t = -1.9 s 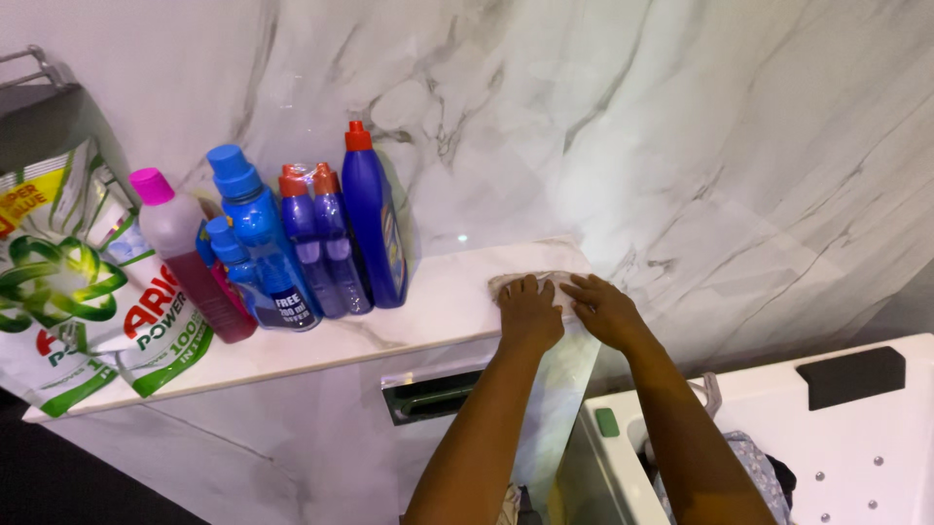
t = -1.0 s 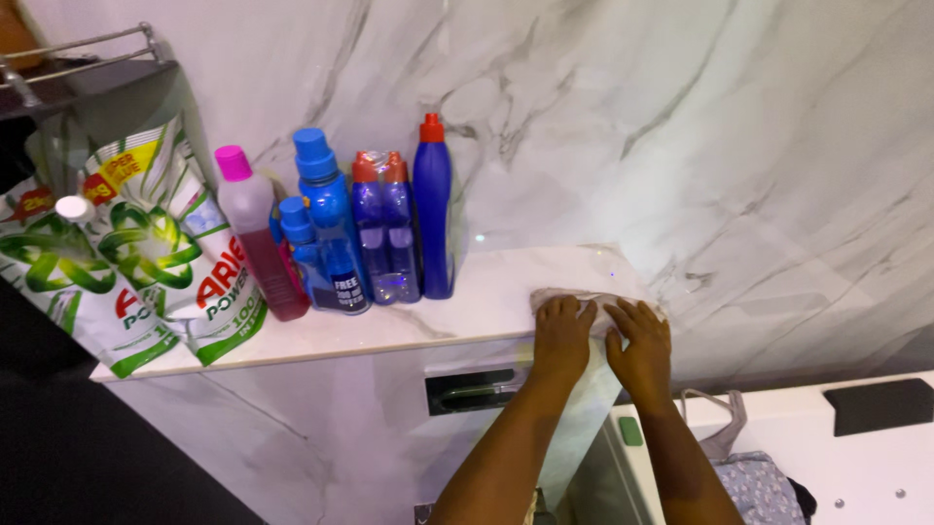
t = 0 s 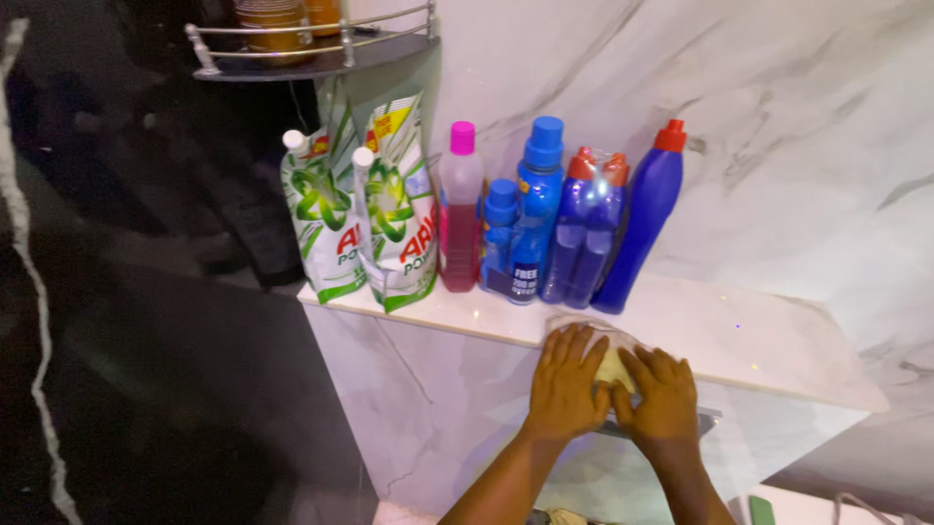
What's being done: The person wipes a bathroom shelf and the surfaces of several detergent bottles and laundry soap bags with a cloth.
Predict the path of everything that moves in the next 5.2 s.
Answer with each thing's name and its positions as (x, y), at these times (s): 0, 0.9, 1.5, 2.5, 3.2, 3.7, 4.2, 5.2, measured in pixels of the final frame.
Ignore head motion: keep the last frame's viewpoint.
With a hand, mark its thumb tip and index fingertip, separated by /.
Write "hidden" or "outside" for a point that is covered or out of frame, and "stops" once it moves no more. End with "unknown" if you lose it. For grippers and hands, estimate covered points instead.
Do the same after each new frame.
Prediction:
beige cleaning cloth: (610, 354) (470, 312) (603, 352) (688, 341) (675, 307) (676, 305) (682, 343) (762, 344)
left hand: (603, 385)/(603, 339) (470, 323)/(457, 304) (625, 396)/(594, 342) (684, 350)/(668, 324) (662, 312)/(646, 293) (662, 324)/(651, 299) (667, 363)/(656, 332) (758, 371)/(744, 335)
right hand: (616, 385)/(626, 350) (491, 347)/(480, 308) (650, 381)/(629, 349) (732, 354)/(723, 329) (686, 327)/(682, 302) (688, 335)/(686, 306) (692, 377)/(694, 344) (779, 371)/(777, 343)

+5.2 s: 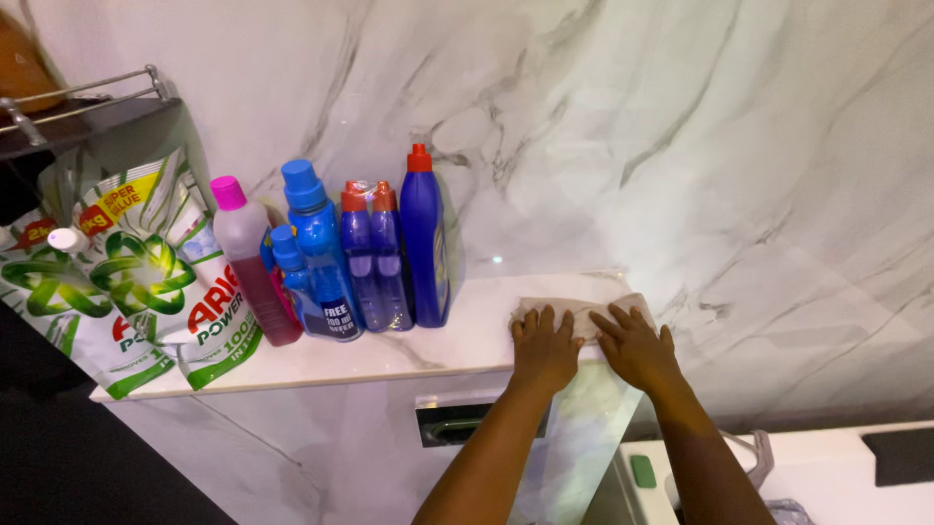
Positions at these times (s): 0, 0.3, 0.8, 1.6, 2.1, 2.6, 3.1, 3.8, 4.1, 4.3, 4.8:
beige cleaning cloth: (582, 316) (580, 303) (578, 296) (569, 338) (452, 338) (324, 351) (352, 356) (521, 336) (528, 311) stops
left hand: (581, 341)/(567, 313) (578, 320)/(567, 299) (576, 311)/(564, 291) (567, 354)/(556, 332) (442, 349)/(425, 337) (307, 350)/(291, 343) (343, 360)/(318, 347) (523, 356)/(494, 326) (524, 329)/(504, 302) (523, 319)/(504, 291) (522, 320)/(513, 295)
right hand: (600, 336)/(596, 313) (598, 321)/(592, 298) (593, 312)/(588, 289) (580, 361)/(585, 332) (485, 364)/(476, 335) (356, 381)/(341, 345) (395, 368)/(371, 354) (552, 347)/(543, 331) (541, 315)/(551, 311) (540, 311)/(551, 297) (544, 318)/(545, 295)

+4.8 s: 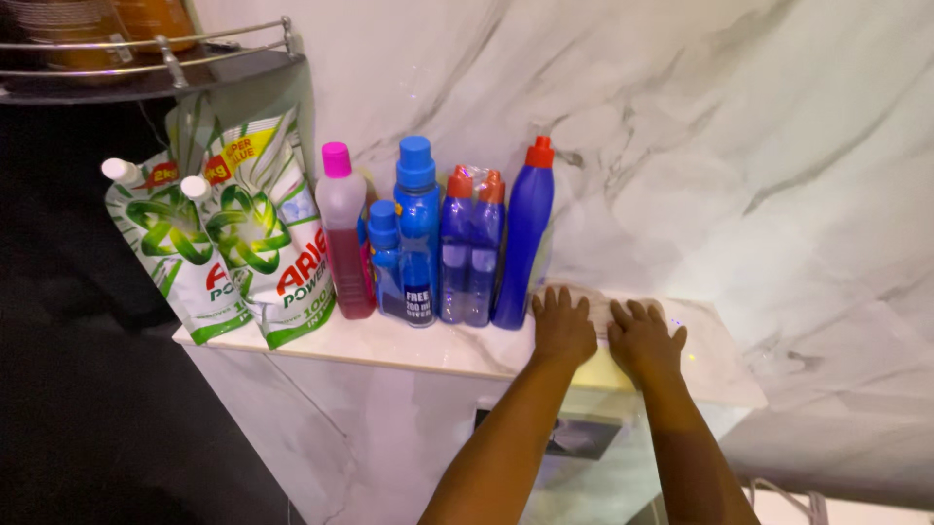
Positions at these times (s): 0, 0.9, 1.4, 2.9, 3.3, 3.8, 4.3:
beige cleaning cloth: (600, 311) (597, 344) hidden (723, 331) (726, 334) (607, 346) (606, 372)
left hand: (589, 326)/(582, 298) (576, 366)/(582, 335) (595, 329)/(587, 295) (589, 319)/(574, 295) (591, 318)/(576, 296) (591, 307)/(578, 297) (594, 303)/(591, 296)
right hand: (613, 328)/(616, 303) (611, 374)/(621, 352) (573, 353)/(570, 321) (700, 332)/(738, 343) (720, 347)/(740, 346) (601, 362)/(610, 347) (588, 321)/(597, 297)

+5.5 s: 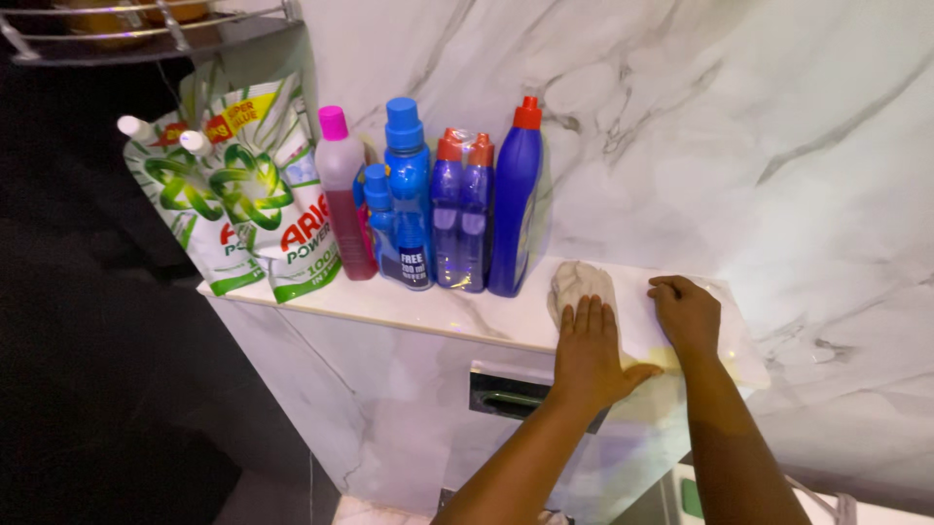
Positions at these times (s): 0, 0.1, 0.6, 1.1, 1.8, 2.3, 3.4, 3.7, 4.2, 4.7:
beige cleaning cloth: (582, 296) (573, 296) (457, 303) (396, 304) (526, 320) (585, 286) (582, 289) (640, 305) (634, 307) (699, 321)
left hand: (652, 370)/(603, 305) (630, 376)/(594, 307) (472, 334)/(465, 297) (403, 327)/(406, 301) (541, 378)/(538, 338) (606, 324)/(606, 295) (549, 302)/(570, 274) (563, 295)/(574, 264) (572, 286)/(565, 238) (582, 297)/(571, 259)
right hand: (666, 287)/(655, 283) (666, 287)/(656, 283) (665, 292)/(657, 287) (672, 295)/(665, 289) (681, 301)/(682, 296) (671, 289)/(665, 284) (598, 315)/(587, 282) (588, 326)/(572, 300) (543, 297)/(539, 275) (704, 298)/(697, 285)

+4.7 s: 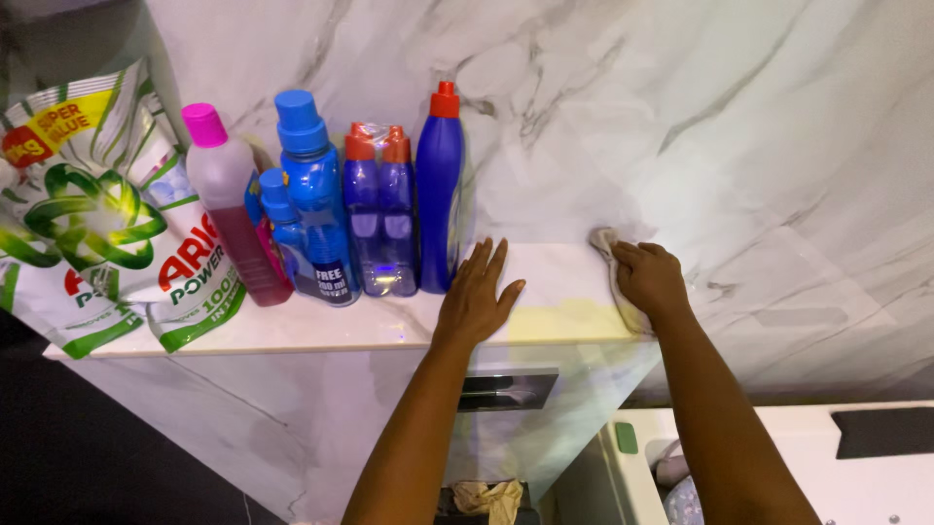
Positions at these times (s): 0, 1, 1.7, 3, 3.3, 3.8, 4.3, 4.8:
beige cleaning cloth: (622, 281) (524, 316) (531, 297) (510, 324) (511, 292) (528, 324) (410, 345) (388, 345)
left hand: (521, 282)/(501, 244) (499, 277)/(497, 254) (535, 307)/(504, 261) (528, 306)/(490, 272) (537, 283)/(496, 248) (561, 313)/(509, 274) (425, 344)/(407, 310) (406, 349)/(394, 316)
right hand: (623, 260)/(615, 248) (508, 278)/(507, 257) (569, 253)/(559, 255) (564, 252)/(555, 253) (566, 252)/(556, 253) (575, 248)/(562, 251) (575, 247)/(562, 251) (563, 257)/(559, 256)

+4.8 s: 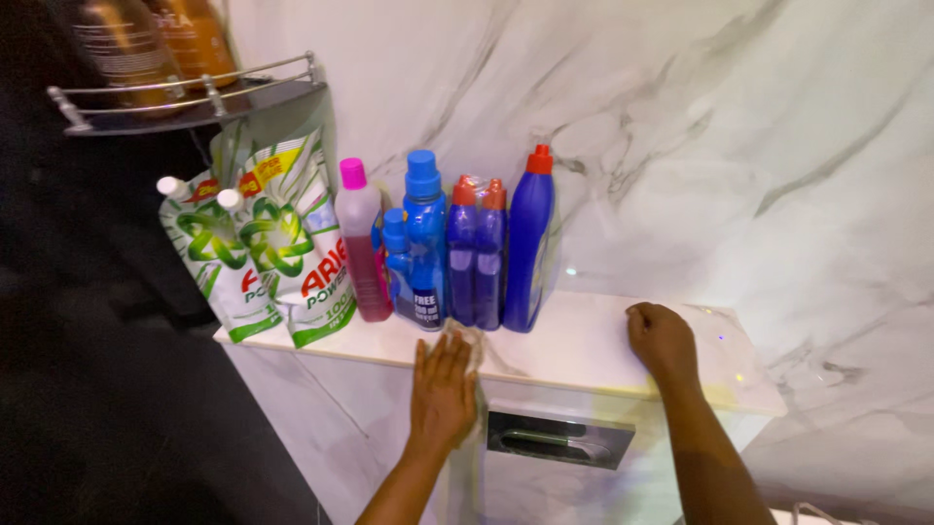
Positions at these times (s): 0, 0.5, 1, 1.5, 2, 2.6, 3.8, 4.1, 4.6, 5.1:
beige cleaning cloth: (458, 365) (576, 384) (575, 374) (578, 366) (573, 366) (622, 349) (565, 301) (563, 319) (451, 341) (426, 340)
dark blue cleaner bottle with red cap: (530, 242) (530, 242) (550, 242) (642, 256) (745, 264) stops
left hand: (473, 371)/(467, 341) (621, 388)/(584, 342) (618, 385)/(585, 343) (614, 389)/(591, 346) (611, 388)/(590, 345) (663, 369)/(641, 325) (569, 321)/(553, 295) (569, 348)/(551, 317) (455, 359)/(438, 335) (423, 363)/(412, 337)
right hand: (634, 310)/(632, 308) (643, 310)/(636, 311) (555, 307)/(578, 271) (631, 318)/(671, 305) (716, 324)/(768, 321) (709, 372)/(755, 353) (584, 317)/(572, 297) (581, 336)/(572, 315) (489, 333)/(514, 287) (461, 307)/(526, 272)

